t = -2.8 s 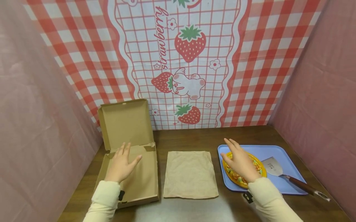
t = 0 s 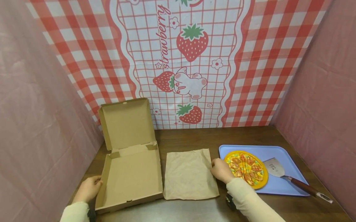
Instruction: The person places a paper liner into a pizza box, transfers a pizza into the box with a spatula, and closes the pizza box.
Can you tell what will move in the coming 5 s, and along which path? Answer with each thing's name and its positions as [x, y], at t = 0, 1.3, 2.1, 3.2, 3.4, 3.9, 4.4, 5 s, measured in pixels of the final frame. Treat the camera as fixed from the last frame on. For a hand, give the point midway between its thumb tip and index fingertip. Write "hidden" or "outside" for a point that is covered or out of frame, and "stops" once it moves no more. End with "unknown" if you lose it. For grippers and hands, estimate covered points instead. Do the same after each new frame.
brown paper liner: [191, 175] [186, 155] [158, 157] [133, 171] [132, 171] [131, 172] [131, 177] [131, 178]
right hand: [217, 169] [211, 147] [183, 149] [159, 161] [158, 160] [157, 162] [158, 166] [159, 168]

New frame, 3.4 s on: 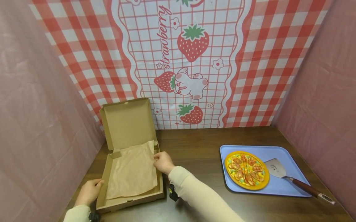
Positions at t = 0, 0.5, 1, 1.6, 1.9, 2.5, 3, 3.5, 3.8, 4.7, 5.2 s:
right hand: [159, 160] [158, 162] [159, 166] [159, 168] [158, 169] [163, 162] [191, 140] [244, 140] [272, 149] [308, 181] [307, 187]

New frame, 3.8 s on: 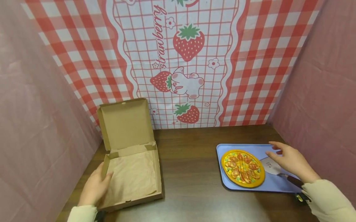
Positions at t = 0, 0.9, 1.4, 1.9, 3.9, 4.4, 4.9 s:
left hand: [113, 165] [186, 161] [209, 168] [221, 174] [227, 173] stops
right hand: [268, 147] [302, 177] [301, 184] [301, 185] unknown

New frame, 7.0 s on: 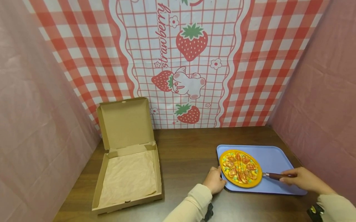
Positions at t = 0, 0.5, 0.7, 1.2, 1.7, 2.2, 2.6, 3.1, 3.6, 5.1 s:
round toy pizza: [241, 168] [241, 168] [241, 168] [241, 167] [242, 167] [245, 163] [244, 157] [239, 150] [227, 145] [166, 150]
metal spatula with wooden handle: [268, 175] [267, 175] [266, 175] [265, 174] [266, 175] [271, 172] [271, 165] [264, 158] [252, 152] [189, 148]
left hand: [226, 171] [225, 171] [225, 171] [225, 172] [226, 172] [226, 174] [226, 174] [211, 162] [188, 153] [100, 175]
right hand: [282, 176] [282, 176] [280, 176] [278, 176] [281, 176] [286, 175] [285, 169] [278, 161] [265, 155] [202, 148]

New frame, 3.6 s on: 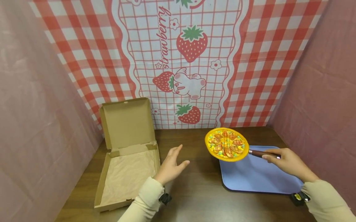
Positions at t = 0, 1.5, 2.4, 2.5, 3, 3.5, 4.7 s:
round toy pizza: [227, 144] [167, 149] [141, 161] [140, 164] [136, 170] [133, 177] [130, 176]
metal spatula with wooden handle: [251, 152] [189, 148] [164, 156] [162, 159] [158, 164] [154, 169] [151, 168]
left hand: [189, 152] [103, 173] [105, 178] stops
right hand: [265, 154] [202, 147] [175, 155] [173, 157] [168, 163] [164, 168] [162, 167]

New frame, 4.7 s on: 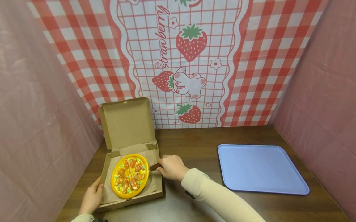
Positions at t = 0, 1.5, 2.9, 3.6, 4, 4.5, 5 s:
metal spatula with wooden handle: [151, 168] [152, 161] [153, 157] [155, 154] [157, 152] [158, 149] [175, 148]
right hand: [162, 167] [164, 161] [165, 158] [166, 155] [168, 152] [171, 151] [189, 151]

